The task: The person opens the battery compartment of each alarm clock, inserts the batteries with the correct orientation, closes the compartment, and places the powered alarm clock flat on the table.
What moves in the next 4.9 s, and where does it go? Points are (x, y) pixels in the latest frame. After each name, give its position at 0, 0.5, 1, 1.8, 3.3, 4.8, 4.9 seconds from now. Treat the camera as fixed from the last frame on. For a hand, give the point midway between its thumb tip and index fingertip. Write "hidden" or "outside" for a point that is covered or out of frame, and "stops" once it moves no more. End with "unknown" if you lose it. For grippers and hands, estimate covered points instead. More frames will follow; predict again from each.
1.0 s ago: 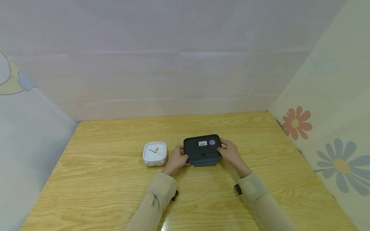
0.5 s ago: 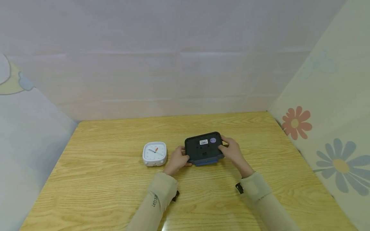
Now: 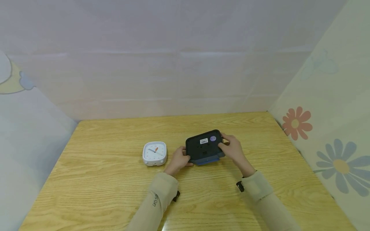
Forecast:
left hand: (193, 154) (194, 154) (196, 155) (199, 149) (200, 140) (200, 135) (200, 135)
right hand: (225, 138) (223, 137) (220, 135) (218, 135) (214, 136) (210, 138) (210, 138)

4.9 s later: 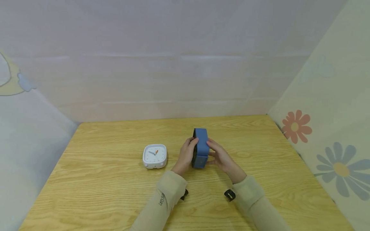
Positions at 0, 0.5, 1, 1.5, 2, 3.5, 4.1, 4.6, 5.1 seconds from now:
left hand: (200, 138) (201, 139) (202, 140) (201, 141) (197, 141) (189, 143) (188, 149) (189, 154) (188, 161)
right hand: (210, 140) (211, 140) (211, 140) (210, 140) (210, 146) (214, 149) (223, 151) stops

